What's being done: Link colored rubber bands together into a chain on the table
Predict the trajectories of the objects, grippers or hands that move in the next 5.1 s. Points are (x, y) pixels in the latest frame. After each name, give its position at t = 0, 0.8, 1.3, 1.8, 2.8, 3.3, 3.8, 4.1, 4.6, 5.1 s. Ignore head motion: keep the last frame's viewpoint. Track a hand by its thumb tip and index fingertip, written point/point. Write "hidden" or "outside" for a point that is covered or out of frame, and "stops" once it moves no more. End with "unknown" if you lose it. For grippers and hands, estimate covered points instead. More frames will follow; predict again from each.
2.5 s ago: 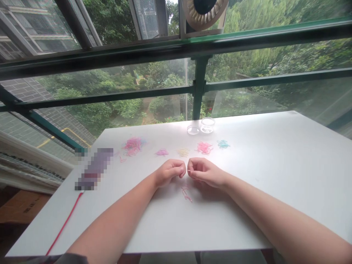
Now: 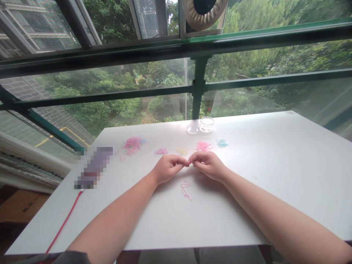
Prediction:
right hand: (196, 163)/(189, 164) (193, 164)/(192, 165) (194, 163)/(193, 163) (193, 166)/(192, 166) (194, 169)/(194, 169) (194, 169)/(194, 168) (192, 168)/(193, 169) stops

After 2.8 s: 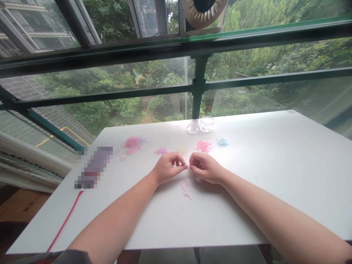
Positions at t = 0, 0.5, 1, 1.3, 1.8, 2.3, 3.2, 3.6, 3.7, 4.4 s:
left hand: (187, 167)/(184, 166) (188, 168)/(187, 168) (187, 169)/(187, 169) (186, 169)/(187, 168) (185, 169)/(186, 167) (185, 169)/(186, 168) (188, 170)/(186, 168) (187, 172)/(187, 172) stops

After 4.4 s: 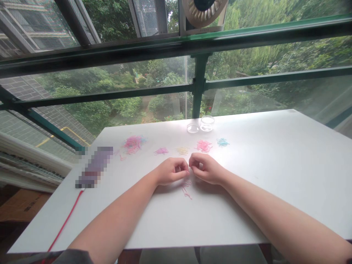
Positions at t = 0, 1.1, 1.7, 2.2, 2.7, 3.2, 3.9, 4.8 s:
pink rubber band: (190, 168) (189, 167) (193, 154) (195, 152) (201, 149) (204, 147) hidden hidden
left hand: (188, 174)/(187, 174) (189, 169)/(187, 170) (186, 167)/(184, 169) (186, 167)/(184, 168) (185, 168)/(184, 170) (186, 169)/(185, 170) (185, 171)/(185, 171) (186, 181)/(188, 182)
right hand: (196, 169)/(194, 169) (195, 168)/(194, 168) (199, 155)/(197, 157) (199, 153)/(198, 154) (205, 150)/(203, 151) (208, 148)/(206, 148) (209, 145)/(208, 148) (193, 181)/(194, 177)

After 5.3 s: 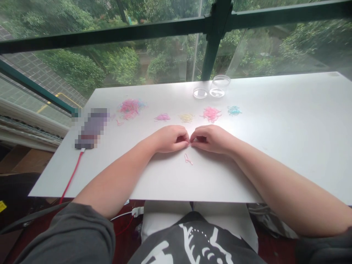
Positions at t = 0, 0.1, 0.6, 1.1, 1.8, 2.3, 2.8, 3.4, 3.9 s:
left hand: (187, 145)/(187, 145) (187, 145)/(187, 145) (187, 143)/(186, 144) (188, 146)/(187, 143) (186, 139)/(186, 142) (187, 139)/(187, 142) (188, 137)/(187, 141) (187, 139)/(187, 140) (186, 140)/(187, 141)

